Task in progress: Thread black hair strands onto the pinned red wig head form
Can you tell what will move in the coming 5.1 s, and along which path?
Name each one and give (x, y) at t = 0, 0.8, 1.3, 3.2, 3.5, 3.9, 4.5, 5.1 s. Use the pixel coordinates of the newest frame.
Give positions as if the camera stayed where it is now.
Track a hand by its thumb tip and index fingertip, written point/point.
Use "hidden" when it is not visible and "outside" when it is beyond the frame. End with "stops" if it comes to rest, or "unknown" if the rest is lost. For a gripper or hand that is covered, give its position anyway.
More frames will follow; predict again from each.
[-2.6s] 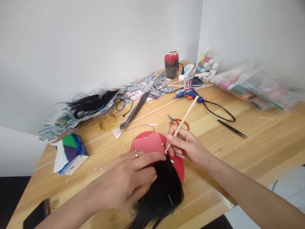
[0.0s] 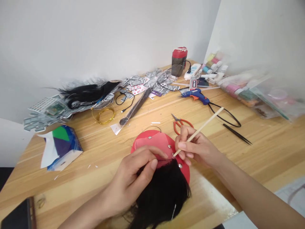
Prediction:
long wooden hair hook needle: (198, 131) (227, 137) (210, 132) (223, 123) (240, 122) (258, 123) (236, 169) (255, 149)
left hand: (157, 161)/(168, 167) (151, 152)/(149, 171) (154, 155)/(160, 168) unknown
right hand: (177, 145)/(186, 144) (176, 150)/(185, 157) (177, 145)/(186, 150) (187, 125)/(199, 137) (213, 106)/(218, 116) (226, 103)/(217, 109) (177, 159)/(173, 164) (216, 145)/(207, 143)

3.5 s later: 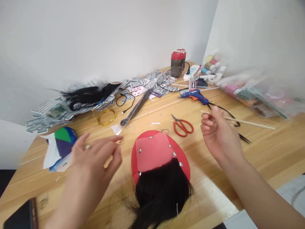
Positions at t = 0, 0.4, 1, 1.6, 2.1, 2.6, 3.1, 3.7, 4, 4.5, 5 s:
long wooden hair hook needle: (237, 121) (254, 121) (233, 166) (250, 145) (231, 162) (229, 176) (232, 177) (236, 176) (233, 174) (232, 149) (216, 160)
left hand: (118, 151)/(119, 156) (166, 184)/(168, 193) (153, 186)/(157, 200) (175, 193)/(173, 200) (159, 182)/(167, 194) (159, 164)/(165, 172) (164, 159)/(170, 166) (177, 150)/(182, 140) (168, 150)/(172, 155) (165, 170)/(174, 173) (166, 182)/(177, 187)
right hand: (211, 106)/(217, 115) (223, 102)/(215, 109) (176, 157)/(173, 163) (213, 143)/(205, 141) (180, 140)/(179, 139) (178, 164)/(172, 147) (172, 155)/(172, 156) (178, 147)/(178, 148) (175, 147)/(174, 151) (187, 133)/(180, 130) (183, 158)/(185, 158)

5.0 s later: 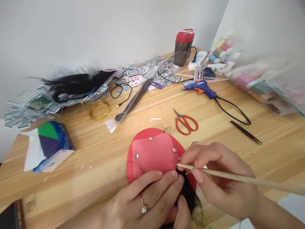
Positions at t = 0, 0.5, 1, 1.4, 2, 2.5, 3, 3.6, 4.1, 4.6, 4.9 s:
long wooden hair hook needle: (241, 178) (245, 178) (246, 176) (247, 173) (248, 148) (241, 132) (237, 132) (233, 129) (224, 129) (217, 130) (220, 131)
left hand: (169, 195)/(181, 201) (171, 195)/(185, 201) (175, 198)/(186, 202) (175, 200)/(186, 204) (178, 202)/(185, 205) (179, 201)/(185, 199) (166, 168)/(166, 185) (165, 163)/(165, 169) (152, 173)/(159, 183) (150, 202)/(159, 224) (157, 194)/(174, 208)
right hand: (190, 167)/(196, 172) (190, 163)/(200, 175) (189, 162)/(201, 178) (187, 161)/(200, 174) (184, 153)/(194, 164) (188, 148)/(189, 156) (191, 148)/(191, 160) (189, 146)/(189, 158) (187, 143)/(188, 153) (186, 140)/(188, 150) (188, 142)/(189, 151)

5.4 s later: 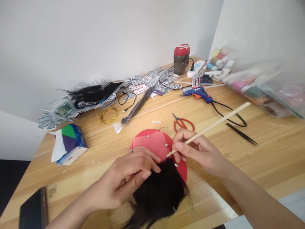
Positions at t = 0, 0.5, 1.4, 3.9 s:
long wooden hair hook needle: (208, 129) (199, 128) (210, 131) (225, 121)
left hand: (148, 173)/(161, 178) (146, 159)/(153, 167) (145, 151)/(149, 160) (79, 144)/(73, 156)
right hand: (174, 143)/(176, 151) (174, 137)/(178, 147) (171, 144)/(175, 154) (195, 122)/(195, 132)

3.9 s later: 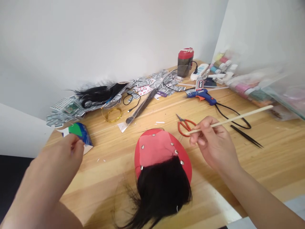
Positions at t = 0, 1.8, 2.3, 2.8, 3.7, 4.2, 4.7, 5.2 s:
long wooden hair hook needle: (231, 120) hidden hidden (168, 191) (210, 177) (223, 176) (224, 175) (218, 178)
left hand: (88, 140)/(83, 151) (156, 168)/(170, 162) (171, 198)/(190, 184) (138, 203)/(161, 198) (171, 156)/(175, 157) (170, 157)/(172, 149) (165, 151)/(170, 154) (164, 151)/(168, 155)
right hand: (202, 120)/(201, 131) (145, 216)/(142, 210) unknown

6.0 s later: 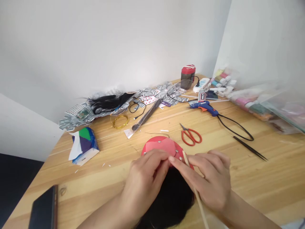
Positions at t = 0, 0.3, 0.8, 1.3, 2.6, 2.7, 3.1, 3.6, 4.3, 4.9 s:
long wooden hair hook needle: (196, 192) (200, 185) (205, 185) (217, 186) (226, 153) (224, 156) (218, 168) (217, 168) (219, 168) (220, 142)
left hand: (168, 160)/(172, 161) (169, 161)/(174, 159) (169, 161)/(171, 164) (169, 160)/(172, 158) (178, 184)/(176, 189) (176, 181)/(177, 189) (179, 184)/(175, 191) (179, 182)/(176, 189) (179, 184)/(176, 188) (179, 181)/(178, 186)
right hand: (185, 163)/(170, 158) (183, 156)/(176, 157) (177, 156)/(174, 158) (176, 159)/(173, 156) (185, 152)/(184, 152) (183, 156)/(187, 156) (188, 164)/(190, 165) (187, 161)/(189, 166) (186, 163)/(188, 166) (183, 152)/(189, 159)

